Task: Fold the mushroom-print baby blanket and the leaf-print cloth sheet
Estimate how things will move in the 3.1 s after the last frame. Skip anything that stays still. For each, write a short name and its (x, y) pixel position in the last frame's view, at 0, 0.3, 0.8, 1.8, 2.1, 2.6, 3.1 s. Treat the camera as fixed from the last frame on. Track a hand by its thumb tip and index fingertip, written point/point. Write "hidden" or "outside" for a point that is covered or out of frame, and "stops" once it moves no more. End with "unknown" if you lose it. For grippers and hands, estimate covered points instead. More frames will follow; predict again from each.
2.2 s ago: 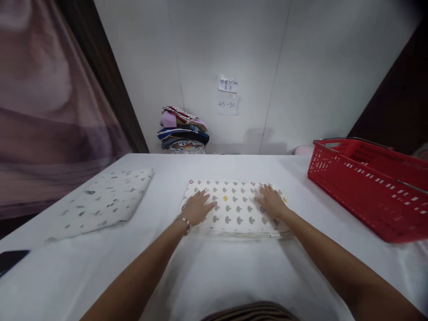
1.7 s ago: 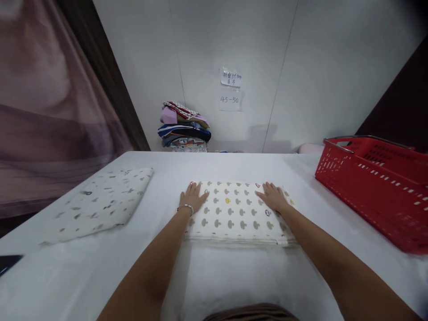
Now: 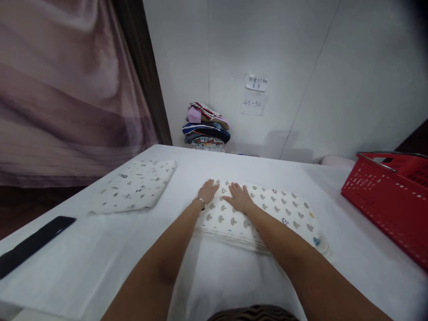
left hand: (217, 187)/(215, 183) (200, 198)/(198, 197) (195, 207)/(196, 216) (199, 217)/(191, 232) (196, 222)/(190, 230) (199, 218)/(192, 223) (200, 213)/(194, 218)
right hand: (225, 196)/(229, 186) (225, 196)/(229, 186) (213, 220)/(216, 204) (212, 235)/(207, 225) (212, 239)/(207, 224) (209, 247)/(206, 224) (260, 210)/(263, 197)

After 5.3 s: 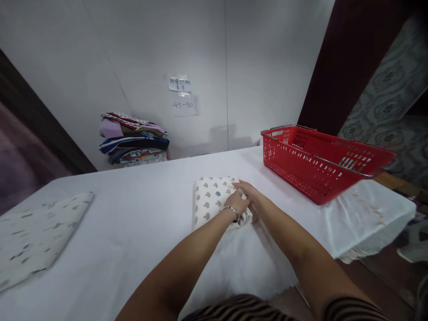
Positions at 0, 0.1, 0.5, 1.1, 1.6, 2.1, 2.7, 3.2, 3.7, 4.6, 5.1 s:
mushroom-print baby blanket: (221, 200) (220, 199) (222, 199) (222, 200) (221, 205) (221, 205) (221, 205) (223, 204) (213, 202) (193, 199) (194, 200)
left hand: (247, 201)/(243, 200) (247, 200)/(243, 197) (249, 200)/(247, 196) (252, 214)/(250, 204) (214, 197)/(211, 189) (214, 185)/(209, 179) (212, 184)/(206, 178) (208, 202)/(200, 198) unknown
right hand: (232, 183)/(231, 182) (231, 183)/(231, 178) (234, 181)/(237, 172) (235, 178)/(235, 170) (221, 201)/(225, 188) (221, 191)/(226, 181) (225, 186)/(229, 177) (242, 196)/(247, 186) (233, 194)/(234, 186) (222, 183)/(225, 185) (224, 183)/(227, 186)

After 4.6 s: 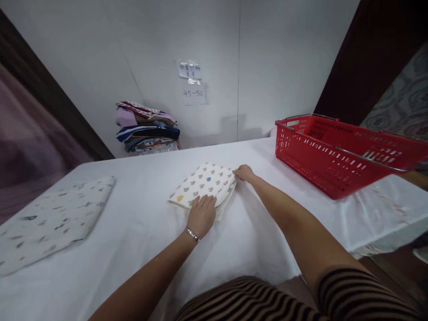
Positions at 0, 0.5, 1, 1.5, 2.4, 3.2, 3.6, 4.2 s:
left hand: (213, 209)/(217, 200) (217, 214)/(221, 203) (225, 208)/(223, 197) (217, 202)/(221, 196) (179, 216)/(178, 205) (175, 200)/(178, 196) (176, 201)/(179, 197) (179, 200)/(178, 201)
right hand: (233, 172)/(236, 175) (234, 173)/(237, 176) (234, 171)/(237, 176) (234, 175)/(236, 179) (209, 195)/(208, 186) (199, 204)/(192, 195) (200, 216)/(192, 201) (201, 189)/(202, 181)

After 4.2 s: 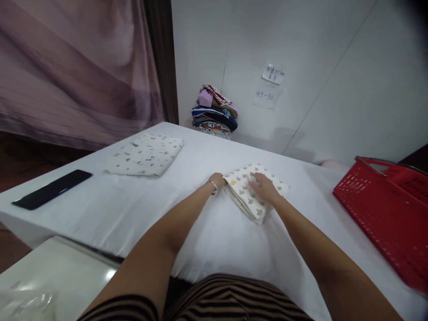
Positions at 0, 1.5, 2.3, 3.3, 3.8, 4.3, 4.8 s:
right hand: (251, 184)/(252, 176) (244, 193)/(238, 184) (244, 192)/(238, 184) (245, 189)/(245, 182) (245, 188)/(245, 181) (244, 187)/(244, 181) (245, 206)/(241, 189)

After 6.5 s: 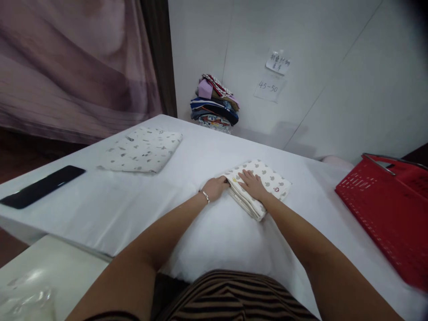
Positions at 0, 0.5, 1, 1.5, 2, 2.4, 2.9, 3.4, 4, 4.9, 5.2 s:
left hand: (224, 188)/(231, 187) (229, 190)/(232, 191) (229, 191)/(233, 192) (235, 194)/(237, 197) (240, 199)/(242, 199) (238, 201)/(240, 203) (230, 193)/(234, 193) (223, 182)/(224, 179) stops
right hand: (240, 183)/(239, 174) (240, 182)/(239, 173) (241, 182)/(240, 173) (240, 182)/(240, 173) (240, 182)/(240, 172) (240, 182)/(240, 172) (240, 182)/(240, 173) (240, 182)/(239, 173) (240, 182)/(239, 173) (239, 181)/(239, 172) (231, 178)/(232, 171)

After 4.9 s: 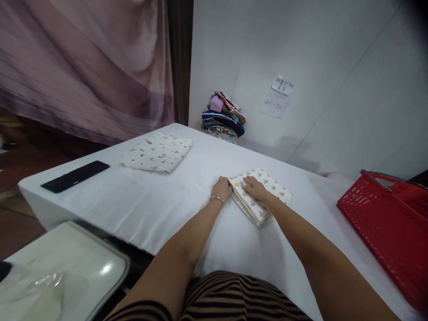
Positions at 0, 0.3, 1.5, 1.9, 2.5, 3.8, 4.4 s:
right hand: (243, 187)/(243, 179) (236, 183)/(236, 177) (256, 170)/(260, 168) (256, 170)/(261, 171) (239, 180)/(237, 173) (247, 199)/(239, 191) (249, 199)/(240, 192)

